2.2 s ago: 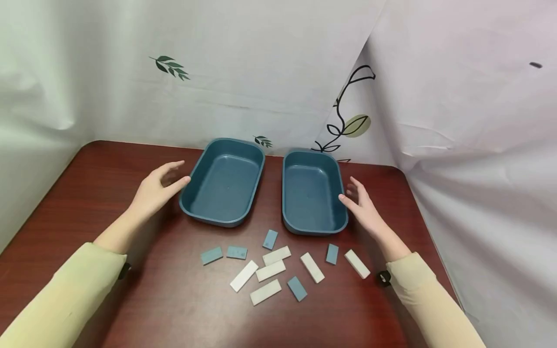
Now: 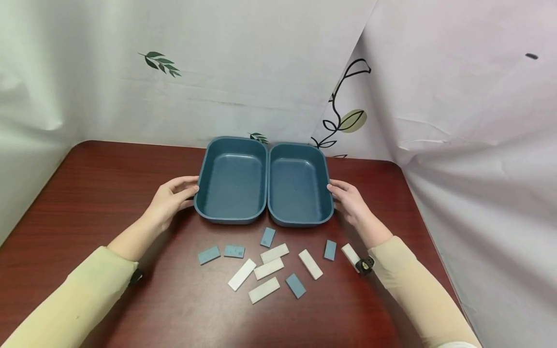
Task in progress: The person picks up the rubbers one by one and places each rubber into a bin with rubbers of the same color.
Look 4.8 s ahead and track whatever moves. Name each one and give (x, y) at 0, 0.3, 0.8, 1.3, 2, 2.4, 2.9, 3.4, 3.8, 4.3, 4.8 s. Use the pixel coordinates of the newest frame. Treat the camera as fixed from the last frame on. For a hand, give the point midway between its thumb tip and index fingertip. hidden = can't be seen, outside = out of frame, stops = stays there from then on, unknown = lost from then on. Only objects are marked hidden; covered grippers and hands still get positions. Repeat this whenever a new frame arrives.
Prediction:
white rectangular rubber: (352, 257) (352, 257) (352, 257) (352, 257) (352, 257) (352, 257) (353, 258) (353, 258) (352, 253) (342, 225) (319, 190)
right hand: (326, 182) (323, 181) (324, 181) (337, 199) (347, 241) (347, 250) (346, 255) (344, 253) (343, 247) (333, 219) (309, 182)

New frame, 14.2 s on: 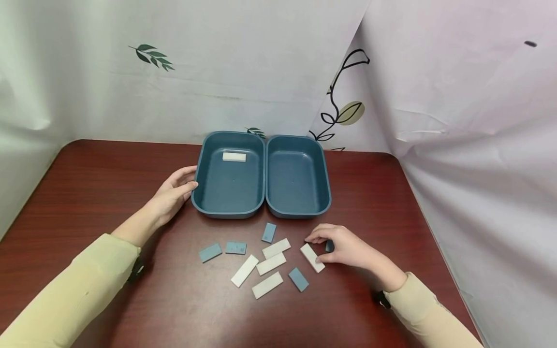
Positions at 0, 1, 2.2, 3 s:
white rectangular rubber: (312, 258) (313, 257) (310, 253) (290, 202)
right hand: (307, 254) (306, 260) (300, 251) (278, 199)

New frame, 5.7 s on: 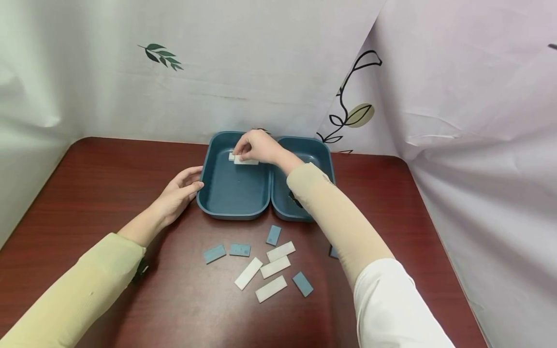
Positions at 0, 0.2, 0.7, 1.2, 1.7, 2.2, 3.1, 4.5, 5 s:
white rectangular rubber: (246, 160) (246, 162) (242, 167) stops
right hand: (231, 156) (230, 158) (226, 162) stops

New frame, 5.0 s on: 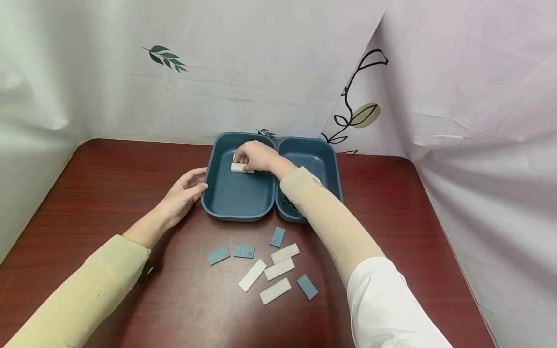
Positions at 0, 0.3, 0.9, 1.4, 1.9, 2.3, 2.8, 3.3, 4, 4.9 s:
right hand: (232, 167) (232, 162) (240, 167) (252, 199) (267, 231) (276, 249) (285, 258) (284, 255) (284, 257) (278, 251)

